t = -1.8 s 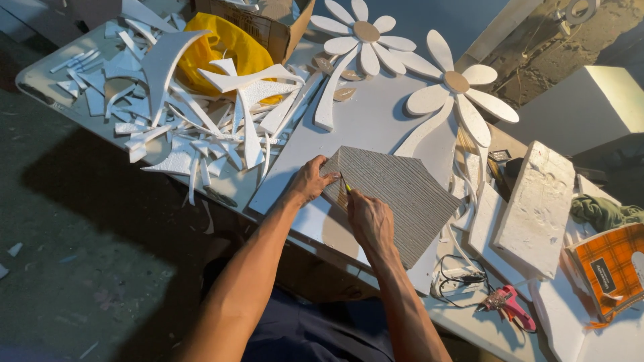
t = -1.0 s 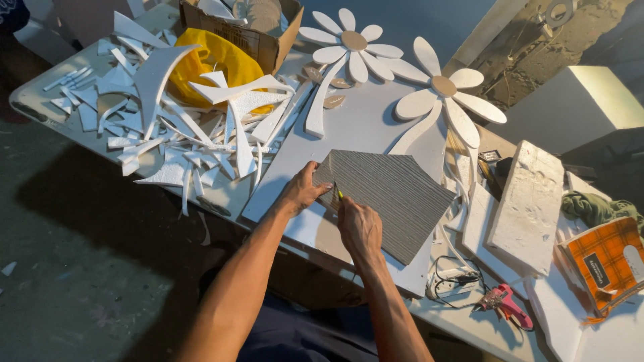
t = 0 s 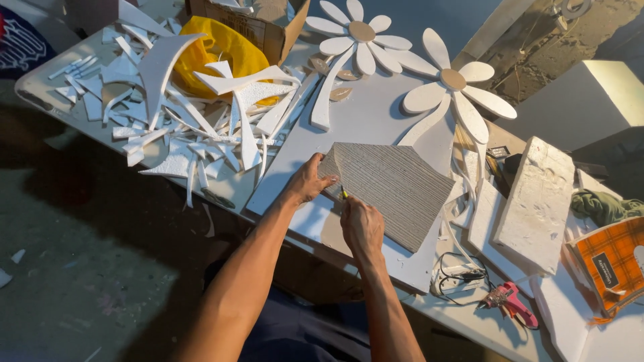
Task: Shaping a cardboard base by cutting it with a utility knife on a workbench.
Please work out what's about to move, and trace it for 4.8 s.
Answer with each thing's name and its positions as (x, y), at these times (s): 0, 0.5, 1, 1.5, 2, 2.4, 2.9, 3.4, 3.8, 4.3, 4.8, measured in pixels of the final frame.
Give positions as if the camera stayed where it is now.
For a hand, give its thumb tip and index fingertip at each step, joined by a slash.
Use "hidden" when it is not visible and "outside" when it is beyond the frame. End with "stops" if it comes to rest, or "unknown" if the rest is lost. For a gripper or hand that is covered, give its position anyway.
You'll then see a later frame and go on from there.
yellow utility knife: (344, 194) (345, 200) (354, 226) (384, 180) (372, 174) (374, 175) (346, 169) (344, 167) (343, 169) (342, 173) (345, 169)
small leaf-shaped cardboard piece: hidden hidden (327, 163) (362, 174) (340, 189) (333, 187) (331, 188) (329, 189) (328, 189) (327, 189) (333, 178)
left hand: (341, 178)/(330, 163) (340, 180)/(331, 164) (334, 165)/(326, 155) (356, 171)/(349, 178) (344, 174)/(343, 164) (334, 173)/(331, 166) (335, 176)/(334, 168) (333, 174)/(333, 168) (331, 173)/(333, 168) (331, 172)/(332, 168) (338, 174)/(337, 170)
right hand: (348, 206)/(346, 207) (348, 214)/(348, 214) (358, 239)/(357, 239) (365, 180)/(366, 181) (357, 184)/(358, 182) (371, 190)/(373, 177) (347, 182)/(347, 181) (348, 181)/(344, 181) (347, 184)/(345, 186) (346, 189)/(345, 193) (349, 185)/(349, 186)

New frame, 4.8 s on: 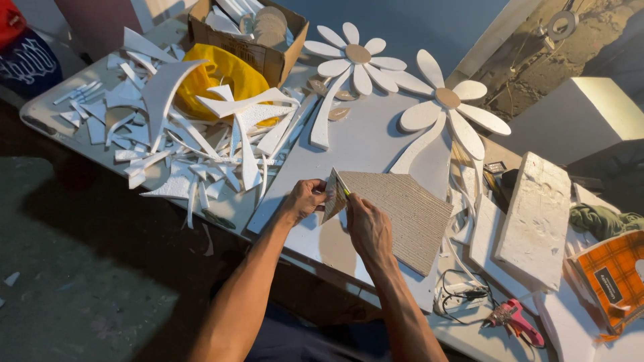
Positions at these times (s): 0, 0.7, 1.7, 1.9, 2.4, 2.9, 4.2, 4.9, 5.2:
yellow utility knife: (345, 189) (344, 190) (391, 205) (392, 207) (389, 207) (388, 209) (385, 217) (379, 220) (380, 240)
small leaf-shaped cardboard piece: (333, 197) (332, 195) (374, 207) (373, 207) (372, 207) (374, 204) (372, 195) (366, 193) (367, 189)
left hand: (338, 193)/(337, 189) (336, 189)/(334, 187) (378, 201)/(373, 201) (379, 201)/(374, 201) (374, 201)/(369, 202) (376, 198)/(370, 199) (376, 197)/(364, 196) (368, 193)/(358, 195) (371, 191)/(362, 192)
right hand: (350, 205)/(349, 206) (348, 204)/(347, 206) (394, 219)/(391, 220) (395, 221)/(391, 220) (393, 222)/(390, 226) (391, 221)/(384, 227) (384, 228)/(378, 238) (376, 231)/(374, 236) (380, 254)/(377, 254)

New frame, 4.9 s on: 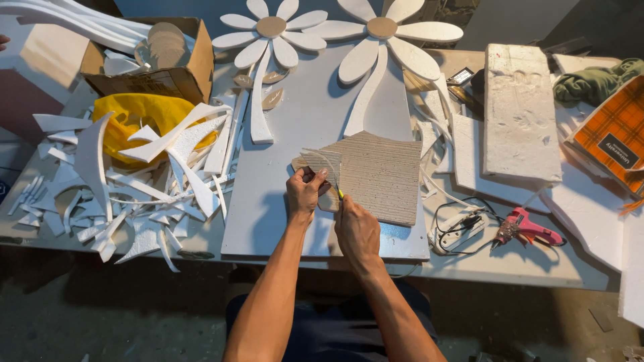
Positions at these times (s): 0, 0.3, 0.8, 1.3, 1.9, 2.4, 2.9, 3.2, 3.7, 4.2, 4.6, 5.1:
yellow utility knife: (340, 193) (347, 214) (341, 194) (339, 187) (335, 185) (333, 193) (335, 209) (347, 209) (337, 192) (336, 180) (367, 184) (335, 178)
small leaf-shaped cardboard piece: (325, 169) (321, 166) (320, 171) (322, 170) (322, 172) (318, 169) (316, 168) (315, 167) (313, 169) (312, 167) (322, 174) (313, 180)
left hand: (326, 169)/(320, 174) (326, 166)/(319, 170) (326, 172)/(320, 175) (328, 172)/(323, 177) (327, 172)/(322, 173) (325, 168)/(319, 171) (322, 169)/(317, 172) (323, 165)/(318, 170) (319, 170)/(310, 173) (321, 168)/(313, 169) (327, 172)/(326, 168) (308, 170)/(312, 173)
right hand: (341, 205)/(343, 211) (350, 228)/(350, 227) (344, 205)/(344, 200) (343, 198)/(342, 195) (339, 192)/(337, 200) (333, 206)/(336, 211) (338, 223)/(338, 226) (350, 223)/(350, 221) (336, 209)/(337, 197) (332, 203)/(334, 189) (352, 191)/(356, 188) (317, 187)/(325, 183)

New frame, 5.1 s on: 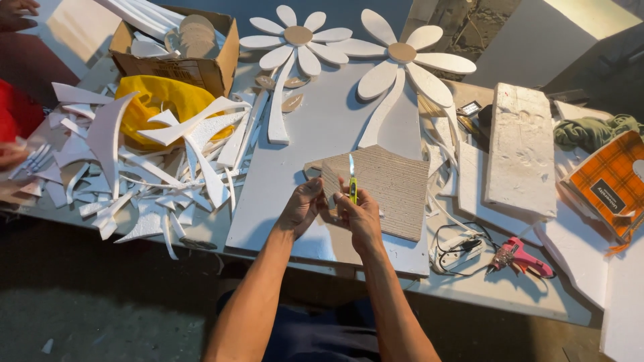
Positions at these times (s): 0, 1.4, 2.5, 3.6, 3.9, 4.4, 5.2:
yellow utility knife: (352, 186) (332, 176) (337, 185) (342, 193) (332, 183) (332, 187) (330, 193)
right hand: (335, 193)/(341, 190) (335, 178)/(335, 184) (337, 192)/(335, 197) (339, 200)/(339, 192) (330, 190)/(329, 181) (329, 190)/(328, 185) (329, 198)/(331, 195)

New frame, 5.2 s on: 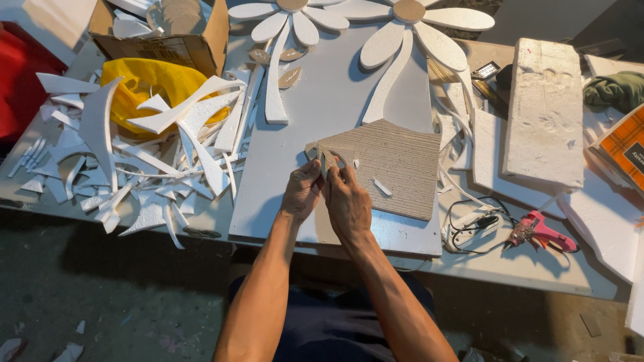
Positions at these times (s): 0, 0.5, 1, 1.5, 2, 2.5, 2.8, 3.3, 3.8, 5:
yellow utility knife: (330, 175) (332, 177) (335, 184) (345, 196) (340, 164) (339, 162) (338, 161) (339, 172) (342, 187) (369, 169)
right hand: (329, 181)/(332, 177) (331, 188)/(335, 189) (338, 203)/(338, 199) (348, 206)/(345, 203) (345, 170)/(341, 166) (345, 170)/(339, 166) (343, 169)/(339, 168) (341, 178)/(336, 182) (345, 191)/(342, 191) (365, 170)/(362, 168)

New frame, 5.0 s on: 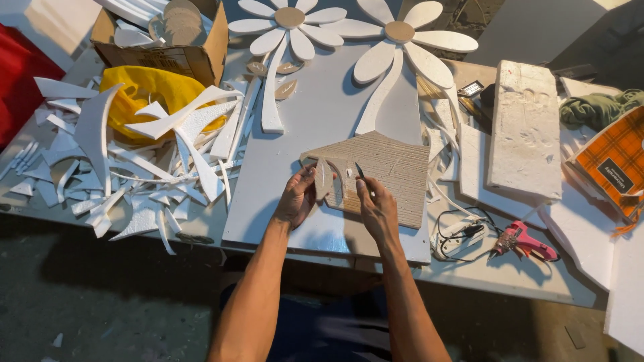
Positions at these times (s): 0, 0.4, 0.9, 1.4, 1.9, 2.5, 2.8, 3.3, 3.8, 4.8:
yellow utility knife: (363, 179) (363, 188) (346, 195) (341, 196) (340, 196) (340, 190) (335, 193) (336, 194) (334, 195) (359, 195)
small leaf-shaped cardboard piece: (323, 179) (324, 170) (325, 172) (325, 173) (326, 174) (325, 173) (326, 172) (327, 173) (328, 174) (344, 177)
left hand: (316, 168)/(323, 164) (294, 153)/(322, 174) (327, 175)/(328, 178) (330, 174)/(331, 178) (329, 173)/(330, 178) (328, 174)/(328, 183) (326, 177)/(326, 184) (327, 178)/(326, 187) (329, 177)/(326, 189) (343, 190)/(340, 174)
right hand: (359, 180)/(356, 178) (348, 174)/(350, 172) (345, 196)/(346, 197) (341, 198)/(342, 204) (340, 199)/(341, 205) (342, 201)/(340, 196) (337, 208)/(335, 198) (336, 208)/(335, 200) (335, 210)/(334, 206) (344, 186)/(346, 184)

